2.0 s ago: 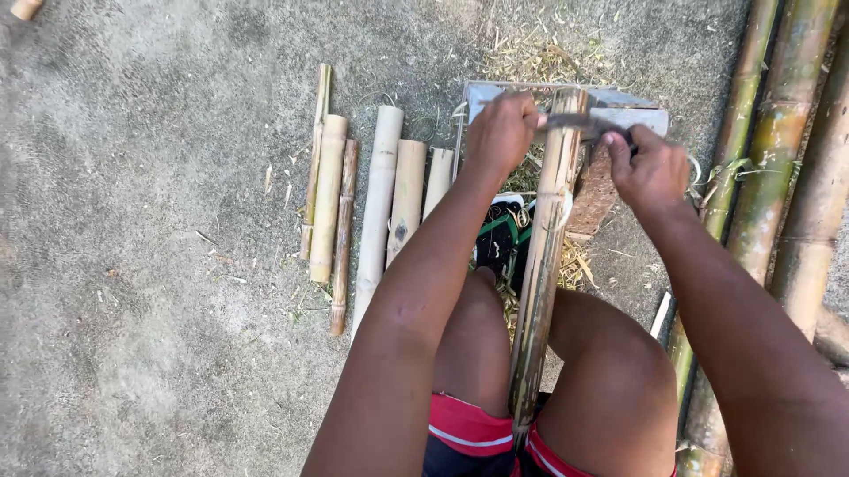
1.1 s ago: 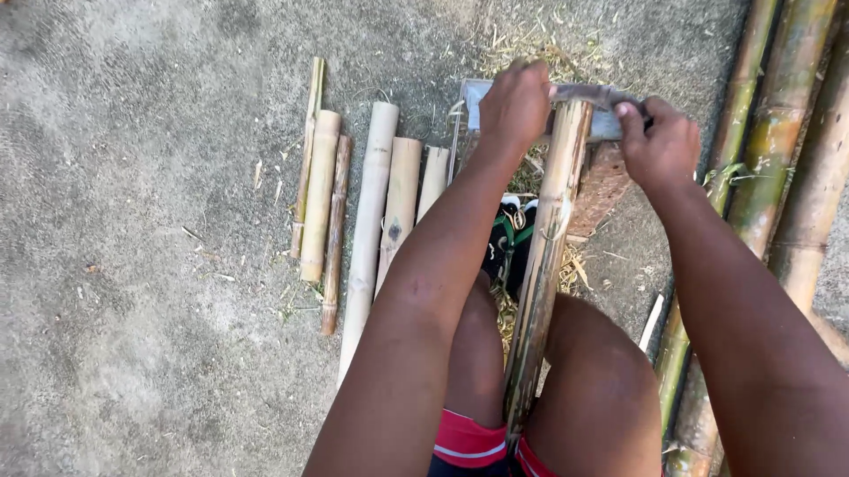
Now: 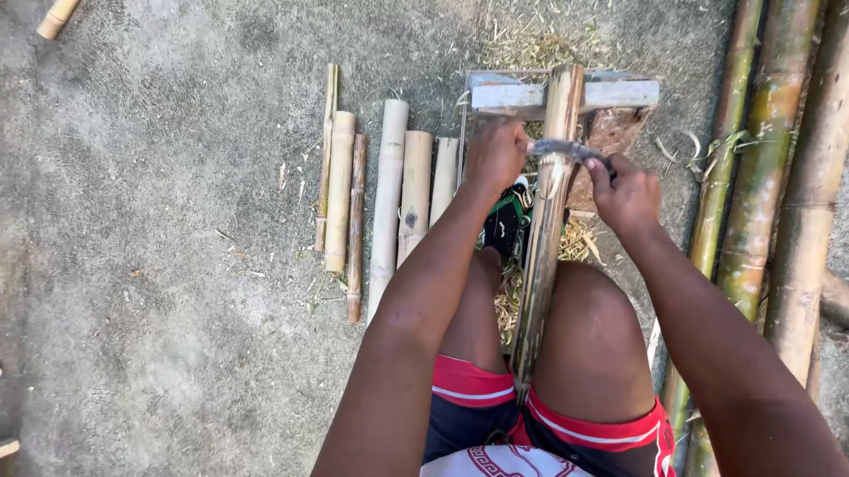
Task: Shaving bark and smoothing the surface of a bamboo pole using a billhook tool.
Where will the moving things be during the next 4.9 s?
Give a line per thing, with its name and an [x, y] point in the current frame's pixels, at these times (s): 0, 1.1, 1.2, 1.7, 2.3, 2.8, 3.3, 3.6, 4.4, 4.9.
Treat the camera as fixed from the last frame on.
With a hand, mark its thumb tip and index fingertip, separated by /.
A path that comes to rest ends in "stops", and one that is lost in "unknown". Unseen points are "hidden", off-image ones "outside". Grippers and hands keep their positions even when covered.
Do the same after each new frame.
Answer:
curved billhook knife: [576, 151] [634, 115] [641, 96] [608, 68] [594, 113] [590, 144] [595, 81] [585, 136] [585, 147] [596, 114]
left hand: [521, 148]/[520, 154] [566, 253]/[534, 223] [568, 255]/[541, 226] [550, 65]/[543, 55] [533, 103]/[528, 114] [534, 153]/[532, 155] [541, 81]/[533, 88] [531, 135]/[523, 139] [570, 249]/[534, 225] [545, 168]/[532, 165]
right hand: [591, 165]/[601, 177] [661, 142]/[654, 167] [663, 119]/[655, 141] [620, 81]/[627, 102] [612, 120]/[618, 138] [608, 154]/[617, 170] [611, 90]/[622, 99] [601, 147]/[612, 157] [607, 161]/[610, 180] [616, 130]/[618, 150]

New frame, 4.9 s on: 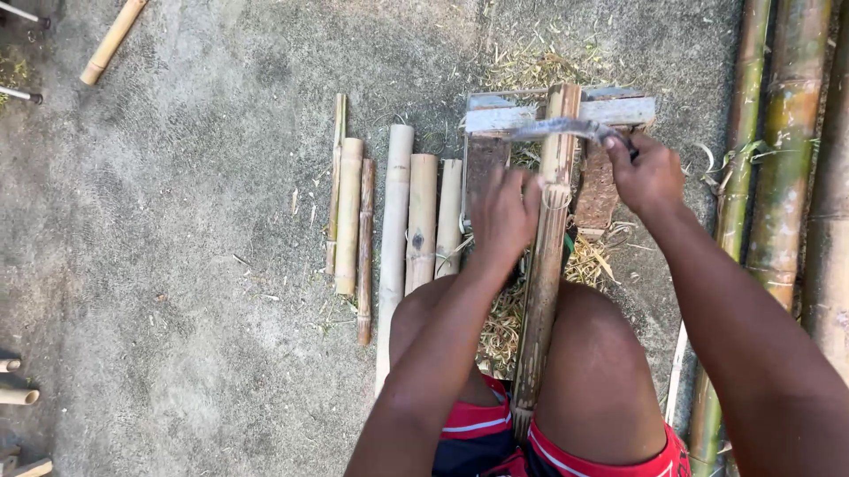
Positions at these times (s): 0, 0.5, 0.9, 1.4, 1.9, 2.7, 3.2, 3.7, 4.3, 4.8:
curved billhook knife: [589, 130] [585, 79] [580, 153] [578, 107] [575, 95] [560, 196] [571, 160] [573, 91] [569, 206] [572, 103]
partly shaved bamboo pole: [545, 258] [545, 258] [545, 258] [545, 258] [545, 258] [539, 282] [543, 270] stops
left hand: [538, 185]/[525, 183] [535, 71]/[525, 75] [529, 150]/[519, 159] [530, 96]/[523, 97] [534, 73]/[526, 71] [562, 313]/[524, 282] [525, 213]/[510, 195] [528, 91]/[522, 97] [518, 192]/[519, 204] [528, 100]/[525, 103]
right hand: [610, 145]/[615, 164] [594, 91]/[605, 104] [595, 158]/[612, 180] [588, 122]/[598, 141] [588, 108]/[596, 128] [576, 200]/[593, 211] [583, 169]/[602, 175] [585, 101]/[609, 112] [586, 205]/[600, 216] [587, 115]/[601, 127]

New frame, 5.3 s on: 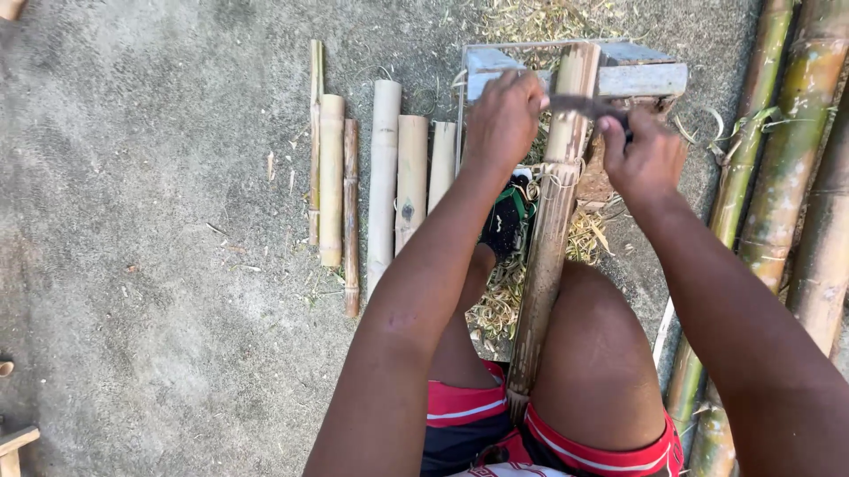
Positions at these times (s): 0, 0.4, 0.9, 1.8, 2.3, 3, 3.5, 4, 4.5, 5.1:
curved billhook knife: [592, 107] [585, 171] [594, 54] [636, 134] [604, 97] [592, 81] [575, 194] [587, 59] [588, 152] [599, 71]
partly shaved bamboo pole: [548, 232] [548, 232] [548, 232] [546, 260] [533, 247] stops
left hand: [538, 100]/[531, 108] [529, 177]/[525, 182] [552, 38]/[543, 37] [577, 275]/[523, 238] [540, 212]/[506, 178] [527, 77]/[522, 85] [516, 197]/[512, 201] [513, 44]/[522, 34] [511, 139]/[520, 132] [526, 88]/[528, 79]
right hand: [610, 115]/[619, 133] [603, 187]/[604, 200] [604, 70]/[618, 93] [659, 165]/[648, 190] [633, 117]/[634, 146] [614, 90]/[622, 106] [595, 216]/[598, 230] [602, 72]/[612, 96] [605, 161]/[607, 174] [617, 82]/[631, 92]

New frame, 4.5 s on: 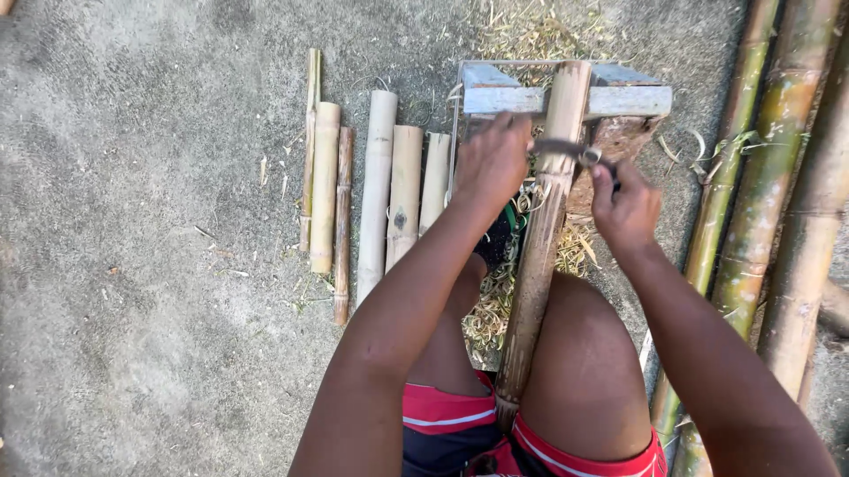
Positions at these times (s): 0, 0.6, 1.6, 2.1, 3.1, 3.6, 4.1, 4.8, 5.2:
curved billhook knife: [585, 155] [599, 77] [594, 97] [584, 100] [559, 129] [559, 140] [580, 196] [625, 114] [588, 80]
partly shaved bamboo pole: [540, 242] [540, 242] [540, 242] [540, 242] [540, 242] [540, 242] [540, 242] [524, 278] [527, 251]
left hand: [512, 140]/[520, 134] [527, 90]/[529, 82] [538, 76]/[540, 62] [535, 69]/[538, 60] [497, 110]/[501, 110] [508, 124]/[508, 125] [523, 189]/[523, 165] [547, 279]/[504, 239] [532, 67]/[521, 55]
right hand: [601, 164]/[603, 178] [616, 88]/[629, 99] [607, 118]/[605, 139] [594, 115]/[595, 139] [572, 142]/[573, 164] [578, 157]/[576, 185] [591, 216]/[583, 224] [651, 143]/[639, 169] [604, 95]/[605, 124]

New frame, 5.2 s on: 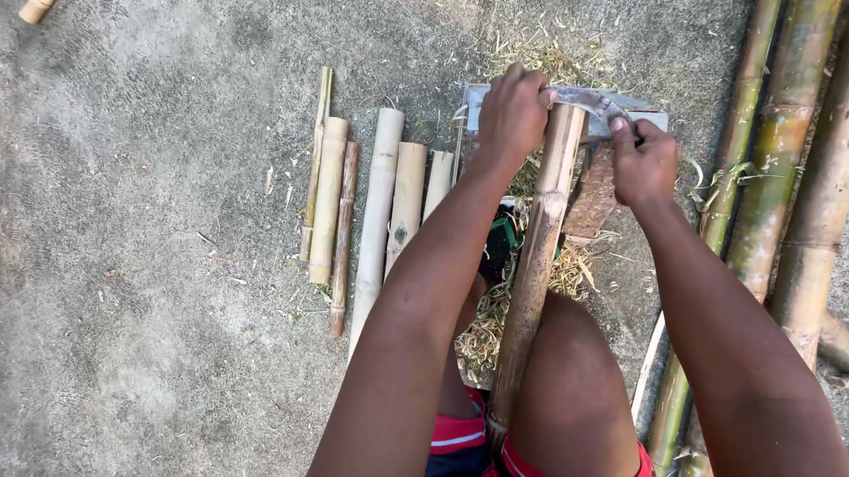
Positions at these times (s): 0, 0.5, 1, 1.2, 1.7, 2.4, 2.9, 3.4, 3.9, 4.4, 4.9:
curved billhook knife: [604, 106] [599, 94] [584, 213] [591, 172] [598, 104] [584, 178] [590, 97] [587, 179] [602, 145] [604, 113] [597, 126]
left hand: [549, 91]/[539, 79] [543, 83]/[540, 74] [528, 201]/[526, 200] [527, 174]/[531, 168] [540, 98]/[537, 95] [524, 173]/[523, 171] [538, 60]/[543, 48] [542, 162]/[539, 147] [577, 278]/[531, 245] [536, 163]/[530, 174] [542, 113]/[533, 105]
right hand: [618, 121]/[618, 149] [611, 105]/[621, 124] [602, 218]/[603, 239] [607, 188]/[613, 208] [615, 116]/[634, 139] [595, 194]/[597, 216] [600, 109]/[602, 130] [601, 196]/[596, 202] [620, 169]/[609, 190] [619, 128]/[627, 149] [605, 136]/[615, 158]

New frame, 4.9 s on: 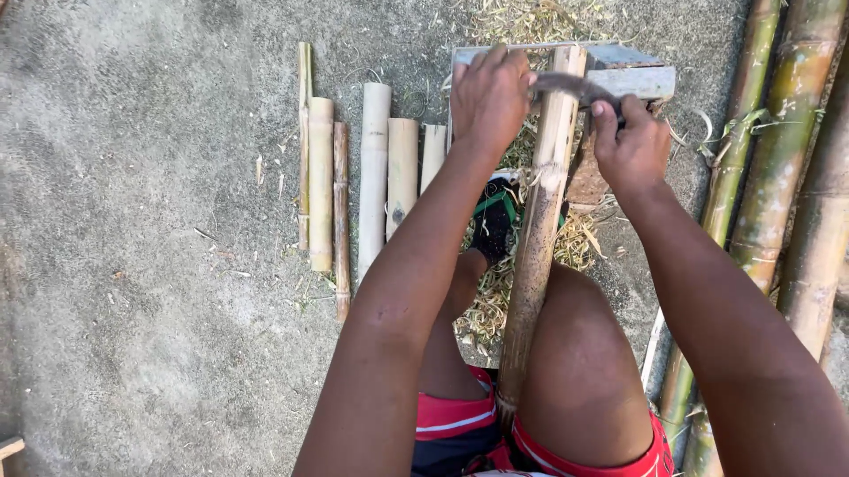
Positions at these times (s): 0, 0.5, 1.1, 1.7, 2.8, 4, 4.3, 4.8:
curved billhook knife: [589, 90] [577, 194] [647, 86] [610, 74] [597, 198] outside [833, 322] [610, 175]
partly shaved bamboo pole: [537, 235] [537, 235] [539, 261] [545, 267] [545, 267] [533, 319] [552, 297] [552, 297]
left hand: [530, 81]/[520, 73] [520, 189]/[512, 176] [564, 267]/[539, 226] [552, 70]/[544, 69] [529, 190]/[524, 193] [515, 415]/[482, 364] [502, 345]/[467, 294] [554, 146]/[545, 144]
right hand: [598, 100]/[610, 123] [587, 203]/[597, 226] [669, 115]/[652, 142] [626, 86]/[635, 98] [614, 208]/[622, 219] [837, 455]/outside [782, 359]/[785, 351] [623, 199]/[658, 178]

